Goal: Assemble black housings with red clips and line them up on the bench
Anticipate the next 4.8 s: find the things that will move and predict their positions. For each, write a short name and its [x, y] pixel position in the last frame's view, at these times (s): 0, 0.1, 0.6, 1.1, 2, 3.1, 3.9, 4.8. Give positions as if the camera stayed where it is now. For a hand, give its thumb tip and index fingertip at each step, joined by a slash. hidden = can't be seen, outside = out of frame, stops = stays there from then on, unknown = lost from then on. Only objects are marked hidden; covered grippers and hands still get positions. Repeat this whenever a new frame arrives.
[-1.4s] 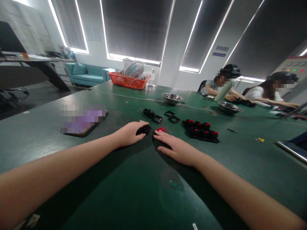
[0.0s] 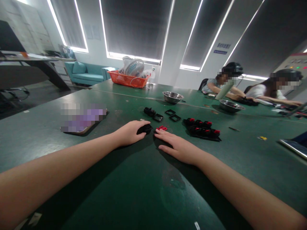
black plastic housing: [145, 129] [145, 129] [145, 129] [145, 129] [146, 130] [147, 134] [149, 135] [147, 137]
left hand: [145, 133]/[150, 123] [145, 133]/[150, 123] [145, 133]/[150, 123] [145, 133]/[150, 123] [146, 135]/[152, 125] [148, 138]/[158, 127] [150, 140]/[157, 124] [143, 140]/[158, 128]

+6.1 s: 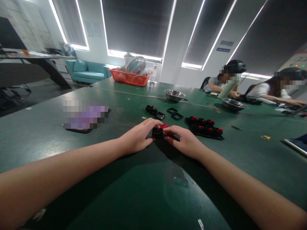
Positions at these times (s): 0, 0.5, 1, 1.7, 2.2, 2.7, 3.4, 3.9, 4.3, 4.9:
black plastic housing: [157, 133] [158, 131] [156, 129] [158, 135] [159, 143] stops
black rectangular plastic frame: [177, 116] [177, 116] [177, 116] [177, 116] [177, 116] [176, 115] [175, 122] [175, 125] [175, 129] [175, 129]
left hand: [152, 137]/[164, 126] [152, 134]/[164, 122] [153, 134]/[161, 127] [159, 143]/[162, 133] [157, 150]/[165, 137] stops
right hand: [167, 139]/[161, 133] [167, 139]/[162, 134] [167, 140]/[161, 134] [168, 139]/[161, 134] [175, 127]/[172, 119] [172, 123]/[170, 118] [179, 130]/[172, 125] [178, 133]/[175, 131] [179, 134]/[180, 137] [179, 132]/[177, 125]

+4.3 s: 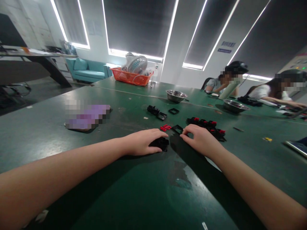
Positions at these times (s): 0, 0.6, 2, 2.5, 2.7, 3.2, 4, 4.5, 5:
black plastic housing: [161, 144] [161, 144] [161, 142] [160, 142] [161, 141] [161, 141] [162, 142] [162, 141] [164, 137]
black rectangular plastic frame: [178, 130] [178, 130] [174, 133] [170, 134] stops
left hand: [160, 151]/[168, 137] [159, 150]/[168, 137] [159, 149]/[168, 137] [159, 149]/[167, 134] [159, 147]/[167, 134] [159, 147]/[167, 134] [159, 148]/[157, 141] [160, 148]/[158, 140] [162, 146]/[160, 137]
right hand: [181, 135]/[182, 137] [182, 132]/[179, 126] [180, 139]/[175, 129] [176, 139]/[169, 131] [174, 140]/[168, 131] [174, 140]/[168, 131] [174, 140]/[169, 130] [174, 141]/[169, 130] [175, 139]/[170, 128]

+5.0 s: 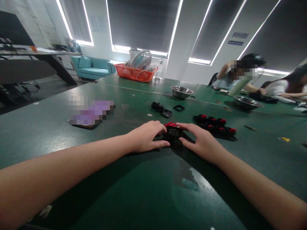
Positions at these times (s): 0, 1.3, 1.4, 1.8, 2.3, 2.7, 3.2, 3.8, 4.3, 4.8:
black rectangular plastic frame: [175, 133] [173, 136] stops
right hand: [181, 138]/[175, 126] [176, 143]/[172, 130] [176, 144]/[172, 131] stops

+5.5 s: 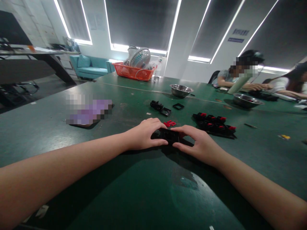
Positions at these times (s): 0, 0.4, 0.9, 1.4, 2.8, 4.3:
left hand: [166, 143]/[167, 131] [167, 143]/[166, 131] [166, 143]/[167, 130] [160, 143]/[168, 129] [161, 145]/[169, 130] [165, 147]/[167, 133]

